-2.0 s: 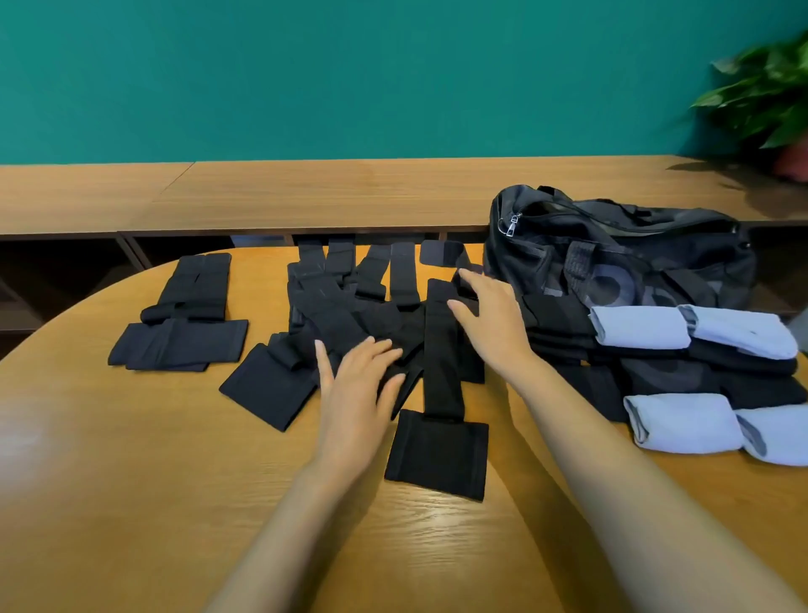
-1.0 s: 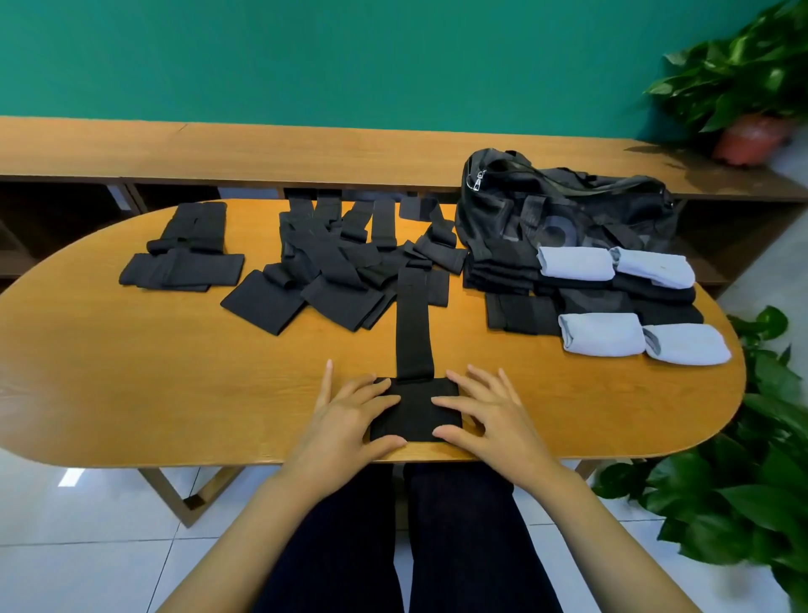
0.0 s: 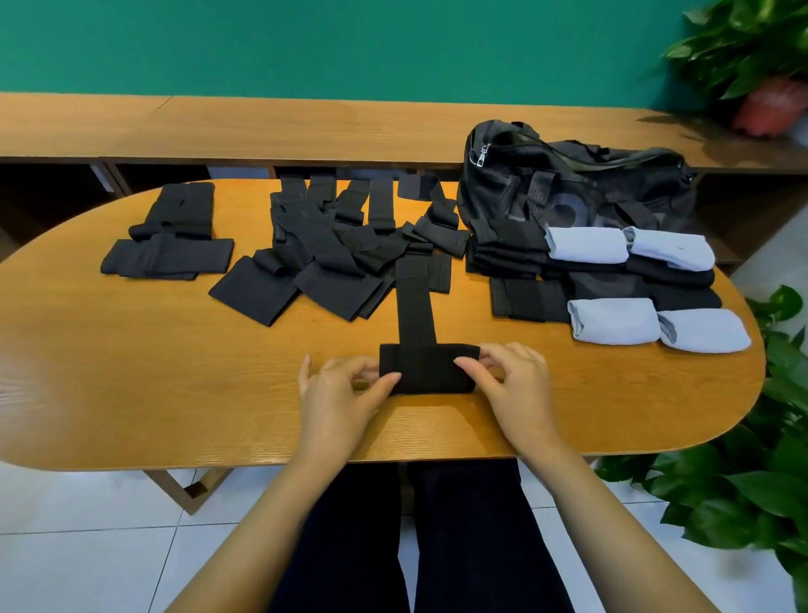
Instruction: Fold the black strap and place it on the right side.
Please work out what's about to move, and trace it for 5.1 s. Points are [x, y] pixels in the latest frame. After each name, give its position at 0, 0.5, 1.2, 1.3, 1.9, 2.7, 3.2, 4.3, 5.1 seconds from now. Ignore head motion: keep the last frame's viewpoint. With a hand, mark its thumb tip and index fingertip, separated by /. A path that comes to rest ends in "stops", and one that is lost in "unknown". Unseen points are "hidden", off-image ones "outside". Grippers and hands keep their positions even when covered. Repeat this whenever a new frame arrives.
black wrist strap: [425, 360] [421, 352] [418, 349] [418, 350] [422, 358] [423, 327] [410, 325] [427, 367] [437, 348]
left hand: [395, 372]/[388, 367] [392, 343]/[371, 325] [418, 382]/[417, 345] [416, 378]/[414, 347] [411, 376]/[411, 359] [398, 309]/[386, 298] [395, 308]/[395, 277] [423, 400]/[421, 348] [407, 347]/[398, 335]
right hand: [459, 357]/[465, 360] [445, 337]/[455, 323] [431, 385]/[422, 346] [429, 390]/[423, 347] [448, 367]/[442, 362] [439, 296]/[448, 302] [408, 334]/[411, 307] [442, 394]/[434, 348] [465, 333]/[466, 321]

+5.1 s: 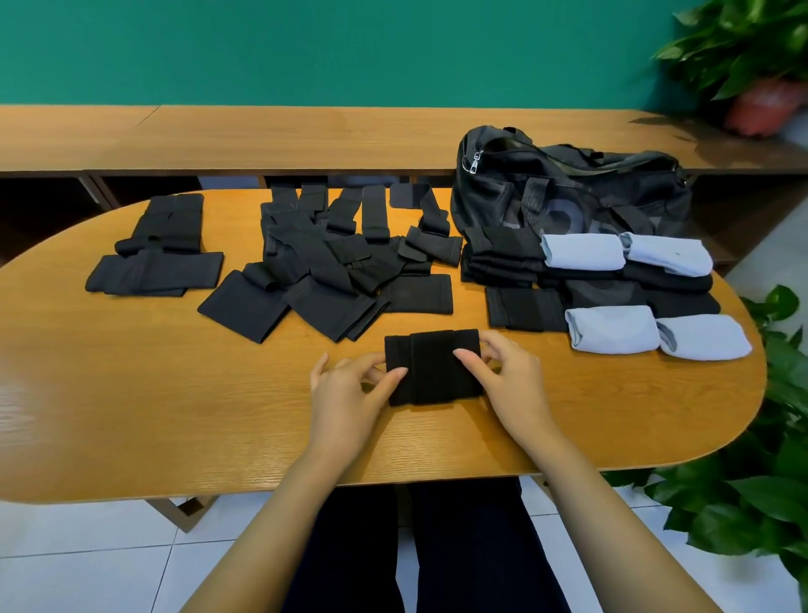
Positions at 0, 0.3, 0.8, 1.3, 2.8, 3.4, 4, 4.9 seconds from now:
black wrist strap: [433, 367] [429, 369] [449, 325] [533, 300] stops
black wrist strap: [418, 293] [418, 293] [418, 293] [418, 293] [426, 357] [432, 369] [439, 367] [420, 384]
left hand: [402, 364]/[393, 350] [417, 398]/[410, 342] [395, 347]/[384, 314] [390, 344]/[384, 321] [383, 332]/[369, 313] [405, 318]/[427, 280] [319, 326]/[338, 311] [403, 396]/[399, 385]
right hand: [461, 348]/[463, 334] [465, 365]/[471, 338] [435, 376]/[453, 355] [509, 337]/[524, 323] [444, 378]/[435, 355] [452, 375]/[446, 380] [456, 373]/[450, 380] [449, 402]/[446, 373]

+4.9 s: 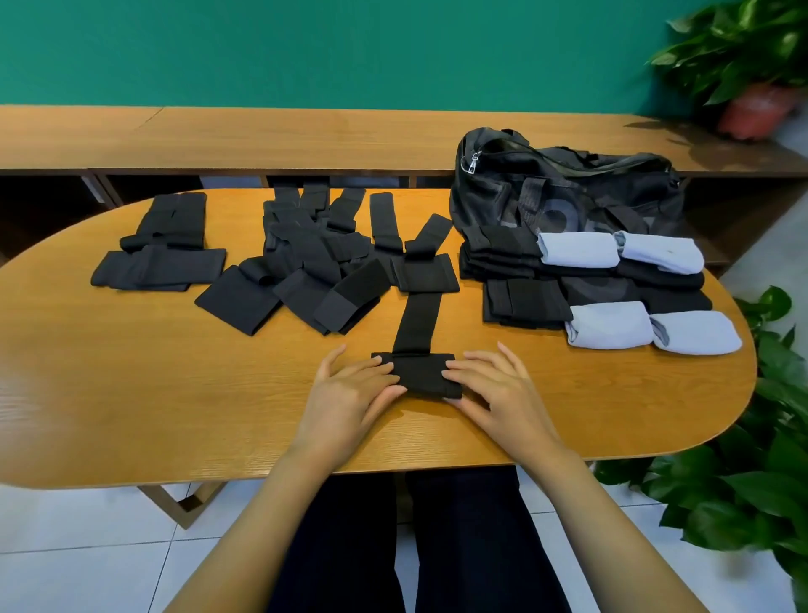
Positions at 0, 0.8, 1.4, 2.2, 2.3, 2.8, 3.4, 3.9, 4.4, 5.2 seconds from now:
black wrist strap: [418, 368] [436, 361] [422, 358] [443, 380] [443, 381] [448, 391] [435, 368] [434, 361] [434, 364] [429, 372]
black wrist strap: [425, 269] [425, 269] [425, 269] [418, 248] [418, 249] [404, 240] [408, 255] stops
left hand: [402, 386]/[398, 377] [404, 354]/[388, 322] [407, 310]/[417, 292] [395, 285]/[398, 266] [393, 286]/[397, 265] [390, 281]/[396, 259] [429, 383]/[425, 336] [430, 384]/[429, 354] [421, 382]/[421, 368] [396, 345]/[393, 327]
right hand: [447, 394]/[444, 366] [469, 346]/[477, 331] [421, 349]/[420, 324] [438, 371]/[429, 355] [437, 373]/[430, 355] [446, 384]/[436, 369] [452, 362]/[443, 338] [437, 397]/[438, 356] [456, 373]/[451, 367] [432, 342]/[440, 344]

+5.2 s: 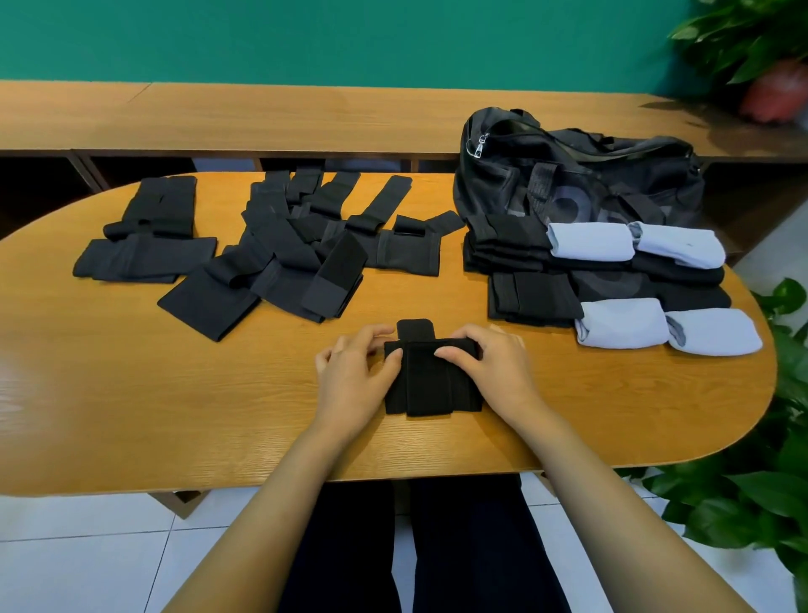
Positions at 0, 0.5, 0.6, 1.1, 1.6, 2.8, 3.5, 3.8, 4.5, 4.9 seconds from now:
black wrist strap: [431, 374] [427, 390] [427, 390] [419, 383] [418, 377] [412, 344] [531, 280] [530, 284] stops
left hand: [396, 344]/[393, 324] [393, 343]/[406, 322] [393, 342]/[406, 320] [416, 422]/[414, 355] [415, 401]/[415, 377] [408, 371]/[398, 325] [390, 339]/[372, 296] [389, 340]/[372, 300] [370, 325]/[354, 301] [368, 323]/[356, 300]
right hand: [434, 342]/[442, 343] [430, 358]/[435, 359] [429, 360]/[435, 361] [429, 413]/[418, 366] [431, 405]/[430, 376] [440, 365]/[441, 370] [505, 321]/[530, 314] [518, 322]/[526, 303] [396, 306]/[412, 273] [392, 300]/[413, 267]

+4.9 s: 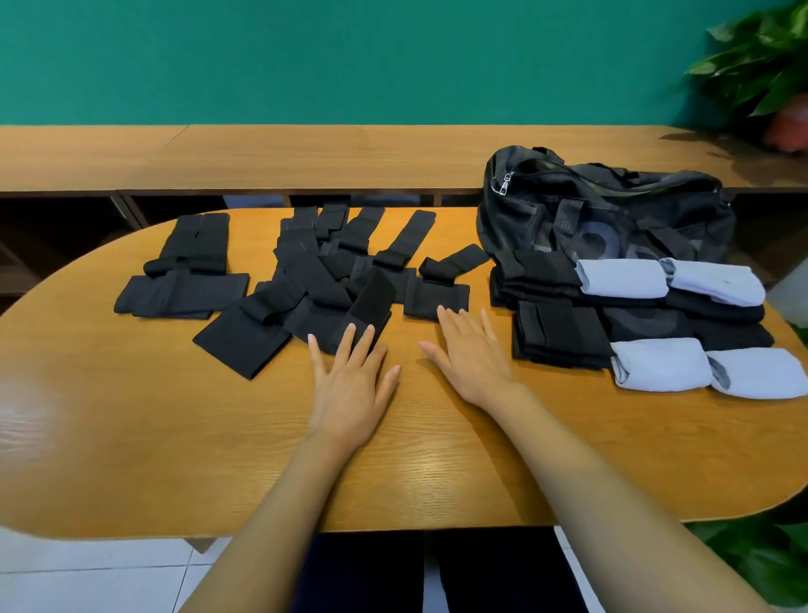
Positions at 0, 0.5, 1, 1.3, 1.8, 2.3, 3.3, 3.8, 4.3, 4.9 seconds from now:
black wrist strap: [437, 294] [452, 384] [453, 402] [452, 406] [459, 417] [458, 399] [454, 403] [454, 406] [458, 414] [452, 394]
left hand: [400, 363]/[386, 337] [435, 415]/[426, 369] [429, 424]/[432, 407] [424, 417]/[426, 407] [426, 432]/[426, 426] [426, 402]/[414, 378] [453, 432]/[448, 390] [455, 436]/[448, 404] [450, 412]/[437, 399] [426, 365]/[415, 379]
right hand: [422, 339]/[442, 304] [470, 426]/[459, 398] [464, 449]/[462, 400] [464, 446]/[465, 406] [486, 423]/[482, 399] [482, 400]/[494, 375] [461, 451]/[454, 400] [476, 427]/[464, 406] [485, 407]/[480, 397] [460, 358]/[462, 353]

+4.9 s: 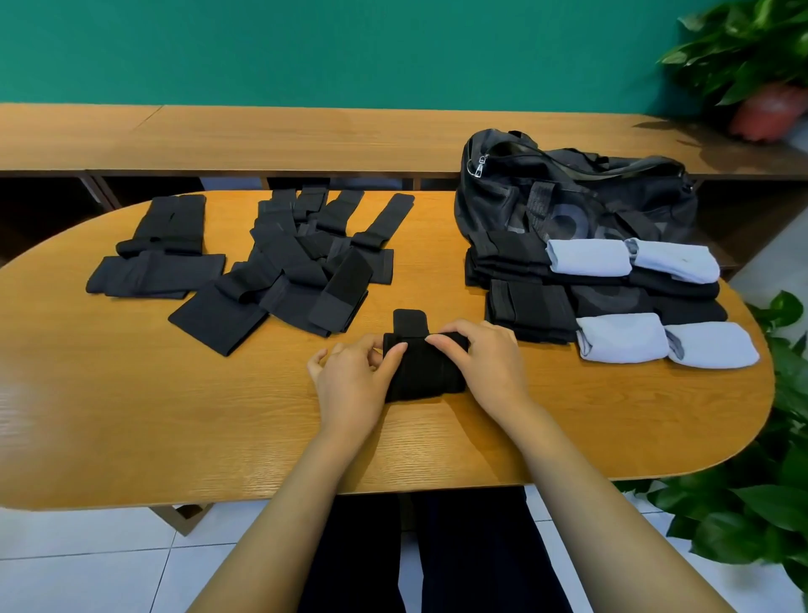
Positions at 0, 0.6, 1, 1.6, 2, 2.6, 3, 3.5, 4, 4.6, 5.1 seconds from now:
black wrist strap: [422, 364] [420, 372] [418, 383] [417, 381] [428, 369] [412, 355] [437, 305] [529, 297] stops
black wrist strap: [316, 301] [316, 301] [316, 301] [316, 301] [316, 301] [316, 301] [316, 301] [316, 301] [316, 301] [329, 301] [334, 304]
left hand: [398, 338]/[388, 352] [403, 363]/[407, 335] [413, 376]/[410, 338] [418, 404]/[415, 372] [405, 366]/[394, 380] [407, 376]/[400, 337] [374, 349]/[363, 316] [379, 349]/[370, 323] [367, 346]/[370, 325] [344, 340]/[352, 323] [344, 337]/[343, 311]
right hand: [431, 330]/[434, 328] [427, 386]/[423, 344] [425, 408]/[416, 366] [435, 402]/[429, 380] [437, 348]/[440, 340] [426, 394]/[422, 396] [427, 363]/[447, 339] [513, 334]/[527, 311] [442, 356]/[446, 331] [361, 355]/[361, 343] [373, 306]/[387, 288]

